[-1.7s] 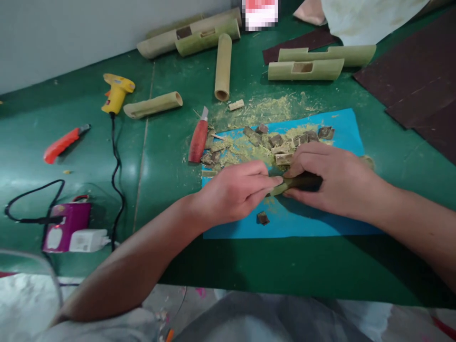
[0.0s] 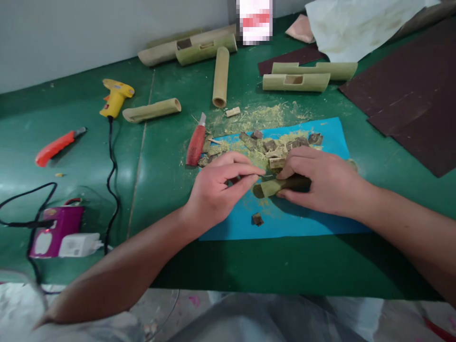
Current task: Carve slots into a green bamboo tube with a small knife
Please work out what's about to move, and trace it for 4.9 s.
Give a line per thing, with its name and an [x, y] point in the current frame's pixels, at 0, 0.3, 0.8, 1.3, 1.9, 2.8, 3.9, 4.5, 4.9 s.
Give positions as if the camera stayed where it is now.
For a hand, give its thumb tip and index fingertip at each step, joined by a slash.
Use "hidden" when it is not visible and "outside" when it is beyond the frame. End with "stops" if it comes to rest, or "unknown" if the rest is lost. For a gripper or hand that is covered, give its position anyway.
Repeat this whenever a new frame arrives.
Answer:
small thin dark knife: [255, 177] [253, 175] [248, 181] [247, 180] [243, 180] [244, 178] [257, 186] [252, 186] [246, 181]
left hand: [256, 175]/[265, 175] [251, 174]/[262, 175] [257, 180]/[257, 183] [254, 182]/[243, 187] [255, 180]/[258, 182] [255, 181]/[258, 163] [262, 189]/[266, 187] [263, 189]/[263, 189] [258, 180]/[262, 182]
right hand: [283, 190]/[285, 185] [282, 190]/[285, 184] [282, 189]/[285, 184] [282, 189]/[286, 184] [280, 190]/[285, 184] [275, 189]/[273, 182] [273, 188]/[269, 193] [271, 188]/[268, 196] [279, 181]/[277, 172]

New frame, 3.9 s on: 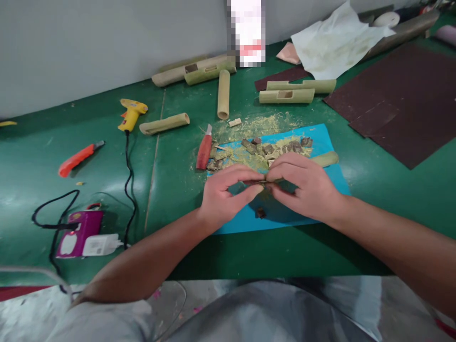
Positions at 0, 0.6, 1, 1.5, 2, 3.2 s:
green bamboo tube: [299, 168] [299, 168] [300, 169] [300, 177] stops
small thin dark knife: [258, 182] [253, 183] [248, 180] [251, 191] stops
left hand: [262, 185]/[265, 183] [263, 185]/[263, 186] [259, 179]/[262, 180] [262, 188]/[265, 187] [263, 191]/[267, 192] [265, 186]/[262, 198]
right hand: [271, 184]/[268, 189] [269, 184]/[267, 192] [276, 179]/[275, 172] [278, 186]/[286, 181] [278, 189]/[286, 183] [278, 189]/[283, 187]

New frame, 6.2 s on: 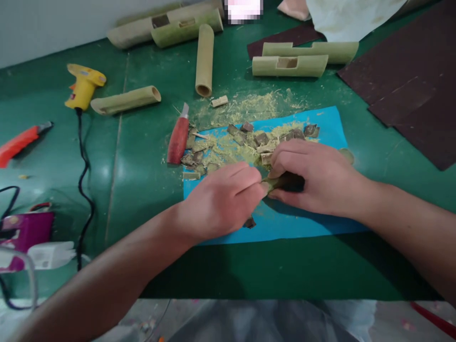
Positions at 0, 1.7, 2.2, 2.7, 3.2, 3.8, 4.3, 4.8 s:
small thin dark knife: hidden [246, 187] [258, 191] [253, 192] [255, 191] [255, 192] [265, 185] [255, 194]
left hand: [259, 191]/[250, 205] [253, 198]/[261, 195] [261, 202]/[262, 194] [255, 197]/[257, 200] [261, 196]/[261, 197] [262, 194]/[261, 198] [265, 194]/[260, 199] [261, 195]/[260, 201]

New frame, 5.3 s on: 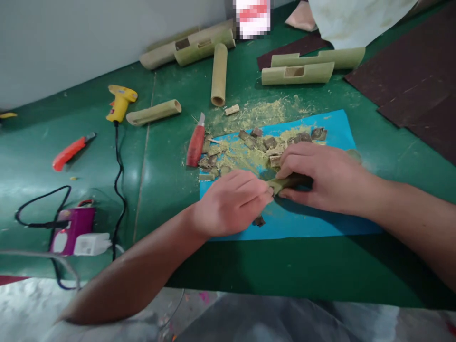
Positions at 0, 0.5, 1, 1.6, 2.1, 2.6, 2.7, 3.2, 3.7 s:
small thin dark knife: [269, 191] [268, 191] [265, 192] [254, 193] [264, 187] [268, 190] [263, 190] hidden hidden
left hand: [268, 196]/[268, 200] [269, 196]/[268, 199] [265, 196]/[267, 198] [272, 193]/[270, 189] [272, 191]/[266, 194] [273, 193]/[265, 197] stops

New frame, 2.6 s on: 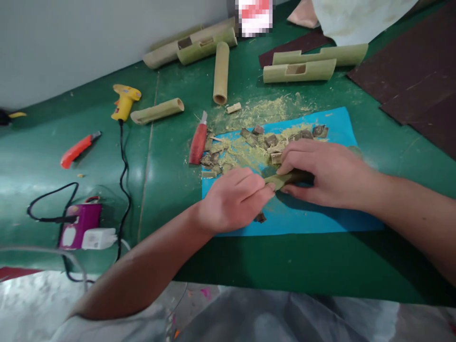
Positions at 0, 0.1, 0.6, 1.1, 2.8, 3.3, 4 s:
green bamboo tube: [313, 171] [311, 170] [311, 169] [309, 170] hidden [308, 172] [279, 176]
small thin dark knife: [269, 187] [265, 187] hidden hidden hidden hidden [239, 162]
left hand: [275, 190]/[267, 194] [273, 189]/[268, 192] [273, 188]/[266, 192] [274, 188]/[264, 193] [267, 190]/[259, 192] [263, 190]/[263, 185] [246, 155]/[254, 154]

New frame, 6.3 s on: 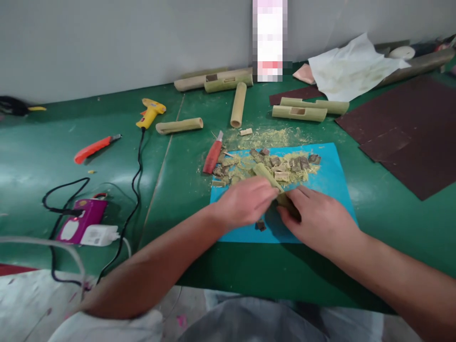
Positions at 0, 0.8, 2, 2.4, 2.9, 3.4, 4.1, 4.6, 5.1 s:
left hand: [268, 183]/[265, 190] [264, 176]/[264, 181] [265, 176]/[263, 182] [266, 177]/[263, 183] [265, 175]/[262, 182] [262, 173]/[261, 180] [264, 175]/[261, 184] stops

